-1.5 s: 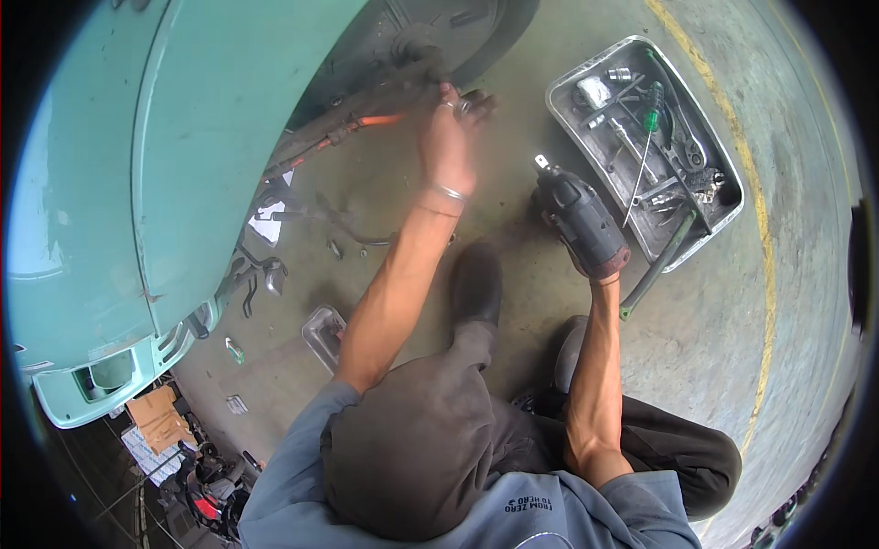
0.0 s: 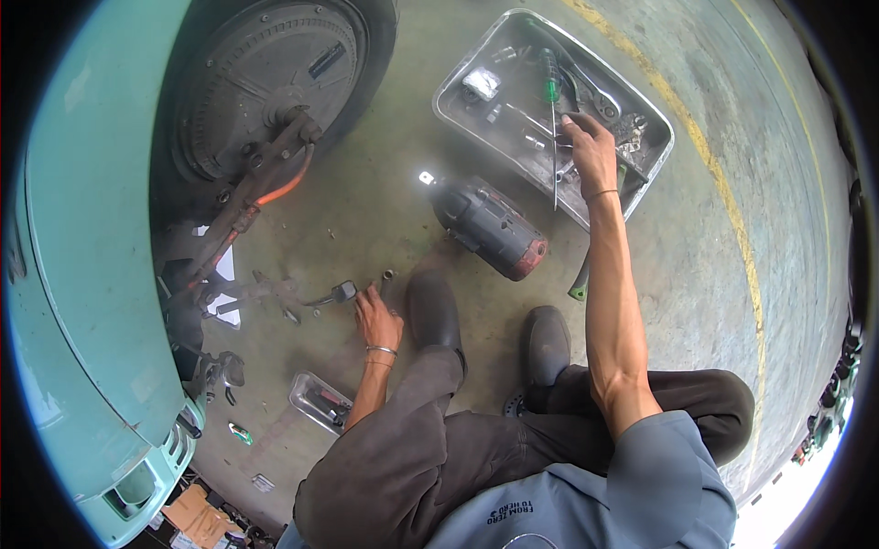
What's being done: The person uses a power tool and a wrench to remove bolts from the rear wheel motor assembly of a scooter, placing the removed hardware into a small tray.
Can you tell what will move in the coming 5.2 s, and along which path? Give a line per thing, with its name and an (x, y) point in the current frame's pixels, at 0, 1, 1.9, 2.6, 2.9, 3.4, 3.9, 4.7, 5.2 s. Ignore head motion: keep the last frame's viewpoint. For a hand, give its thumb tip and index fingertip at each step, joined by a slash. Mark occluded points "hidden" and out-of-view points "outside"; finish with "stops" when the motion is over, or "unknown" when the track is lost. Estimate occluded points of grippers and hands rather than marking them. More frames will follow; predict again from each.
black and red cordless impact wrench: (488, 228) (488, 228) (488, 228) (492, 228) (479, 225) (437, 258) (398, 261) (396, 230) (383, 209)
large chrome socket: (505, 55) (505, 55) (500, 51) (356, 198) (384, 182) (354, 199) (330, 210) (328, 172) (315, 148)
small chrome socket: (386, 281) (523, 102) (494, 114) stops
left hand: (389, 313)/(373, 285) (468, 164)/(456, 120) (394, 252)/(388, 241) (322, 179)/(357, 183) (347, 162)/(383, 173) (321, 182)/(363, 184) (305, 179)/(336, 191) (322, 163)/(359, 164) (318, 136)/(345, 149)
right hand: (562, 118)/(559, 117) (513, 110)/(485, 94) (493, 60)/(500, 45) (511, 228)/(506, 173) (469, 250)/(470, 199) (421, 299)/(420, 273) (398, 296)/(402, 271) (374, 278)/(377, 253) (346, 253)/(349, 223)

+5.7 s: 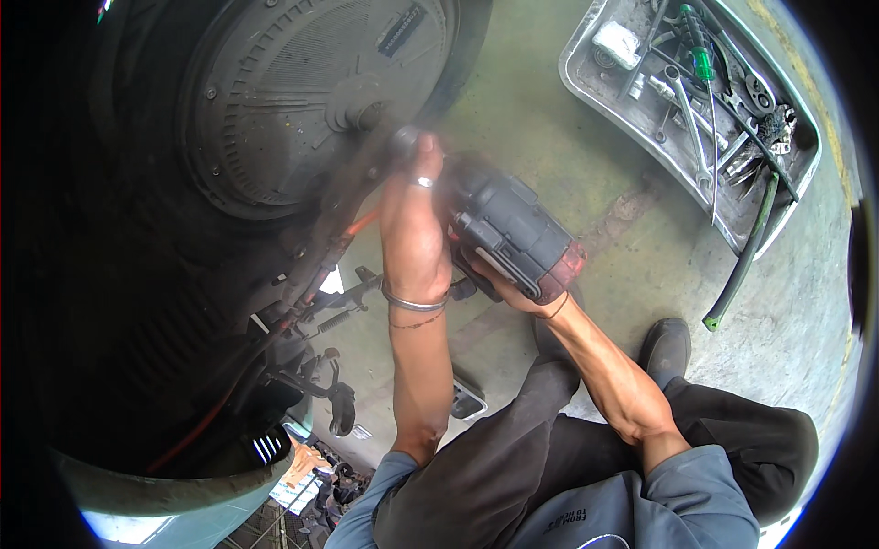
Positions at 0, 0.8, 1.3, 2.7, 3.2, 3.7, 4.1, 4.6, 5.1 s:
black and red cordless impact wrench: (514, 231) (514, 241) (536, 255) (496, 326) (498, 331) (498, 330) (505, 329) (483, 318) (480, 314)
large chrome socket: (407, 141) (409, 147) (449, 157) (555, 274) (564, 278) (560, 276) (568, 277) (618, 178) (540, 208)
left hand: (407, 142)/(443, 143) (425, 148)/(458, 157) (467, 170)/(492, 172) (558, 301)/(560, 303) (569, 311)/(572, 305) (561, 308)/(573, 292) (567, 313)/(575, 288) (518, 292)/(527, 251) (525, 267)/(482, 197)
right hand: (467, 270)/(462, 236) (471, 268)/(470, 243) (490, 268)/(490, 251) (567, 284)/(556, 241) (594, 281)/(577, 230) (586, 296)/(571, 254) (589, 300)/(570, 238) (652, 201)/(611, 150) (570, 191)/(550, 207)

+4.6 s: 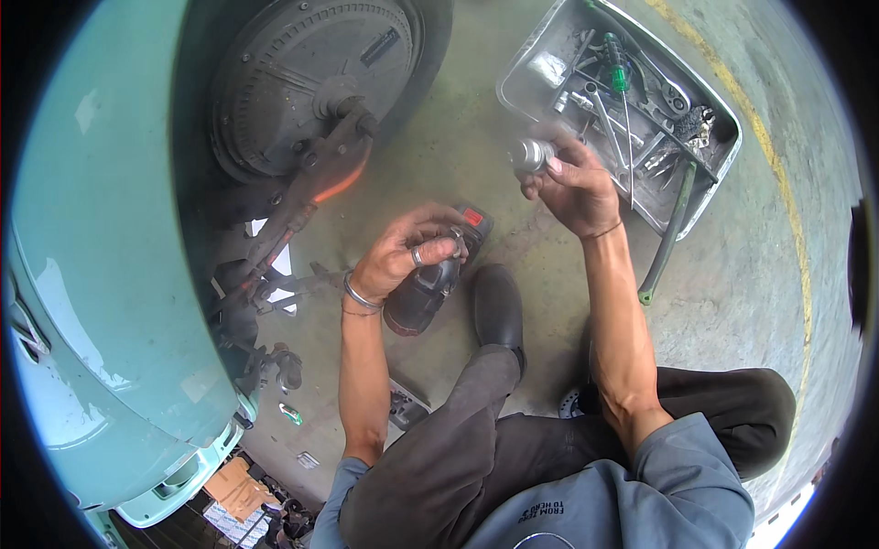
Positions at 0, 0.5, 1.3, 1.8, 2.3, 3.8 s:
black and red cordless impact wrench: (423, 288) (420, 279) (408, 275) stops
large chrome socket: (530, 155) (470, 186) (345, 250) (331, 283) (337, 282) hidden
left hand: (451, 246)/(460, 224) (456, 223)/(423, 169) (316, 252)/(336, 236) (308, 282)/(325, 264) (318, 280)/(334, 261) (359, 317)/(355, 320)
right hand: (557, 167)/(526, 137) (492, 168)/(479, 187) (369, 139)/(389, 121) (369, 135)/(393, 126) (366, 143)/(395, 127) (418, 350)/(415, 340)

